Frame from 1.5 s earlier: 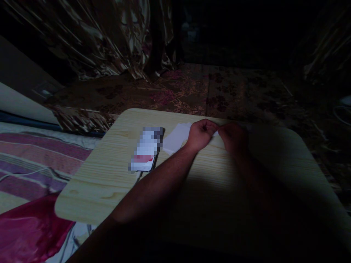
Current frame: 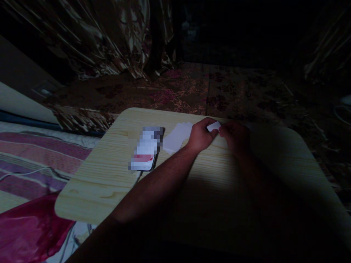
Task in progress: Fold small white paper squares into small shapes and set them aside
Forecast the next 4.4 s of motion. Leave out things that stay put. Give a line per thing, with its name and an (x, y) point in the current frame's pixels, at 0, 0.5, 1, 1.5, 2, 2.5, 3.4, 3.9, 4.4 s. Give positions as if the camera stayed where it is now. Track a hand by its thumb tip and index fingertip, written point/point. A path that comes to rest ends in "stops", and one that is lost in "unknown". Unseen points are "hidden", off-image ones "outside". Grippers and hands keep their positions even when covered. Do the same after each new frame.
left hand: (217, 131)/(217, 125) (220, 129)/(218, 124) (217, 128)/(216, 125) (218, 126)/(215, 126) (219, 124)/(215, 118) (219, 128)/(215, 118) (219, 128)/(219, 122) (218, 127)/(214, 120) (217, 126)/(215, 126)

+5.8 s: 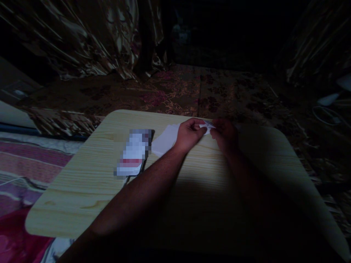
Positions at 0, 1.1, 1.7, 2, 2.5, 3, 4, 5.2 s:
right hand: (210, 130)/(213, 123) (214, 127)/(214, 126) (210, 129)/(210, 128) (211, 126)/(213, 126) (209, 128)/(212, 129) (210, 128)/(213, 131) stops

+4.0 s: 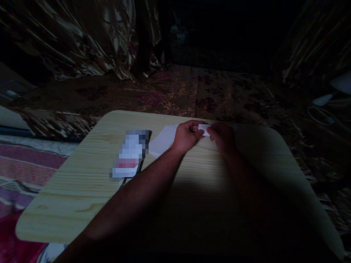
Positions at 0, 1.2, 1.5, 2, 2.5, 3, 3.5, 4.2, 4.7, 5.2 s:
left hand: (207, 131)/(205, 125) (209, 132)/(206, 126) (209, 132)/(206, 126) (209, 131)/(205, 128) (210, 128)/(203, 131) (206, 127)/(201, 129) (210, 129)/(204, 131) (210, 130)/(204, 133) (210, 134)/(204, 134) (207, 129)/(201, 131)

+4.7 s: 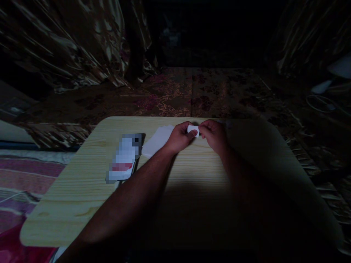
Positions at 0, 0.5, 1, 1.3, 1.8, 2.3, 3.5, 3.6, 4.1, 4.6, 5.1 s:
left hand: (200, 132)/(195, 133) (196, 128)/(192, 130) (197, 129)/(191, 131) (197, 129)/(191, 132) (197, 131)/(194, 133) (197, 130)/(193, 133) (194, 126)/(191, 130) (194, 126)/(191, 130) (194, 127)/(193, 125) stops

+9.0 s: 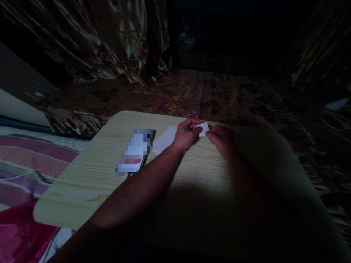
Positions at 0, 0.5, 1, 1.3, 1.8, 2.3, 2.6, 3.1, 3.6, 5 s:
left hand: (204, 128)/(202, 125) (208, 131)/(204, 124) (208, 132)/(204, 125) (209, 134)/(205, 125) (205, 128)/(201, 130) (205, 128)/(200, 131) (205, 128)/(199, 132) (205, 128)/(199, 132) (208, 132)/(201, 134) (206, 134)/(203, 136)
right hand: (206, 132)/(210, 138) (206, 132)/(209, 138) (209, 131)/(210, 135) (209, 131)/(210, 134) (208, 131)/(210, 131) (207, 131)/(212, 129) (208, 130)/(212, 129) (209, 131)/(212, 129) (208, 132)/(212, 130) (209, 134)/(209, 133)

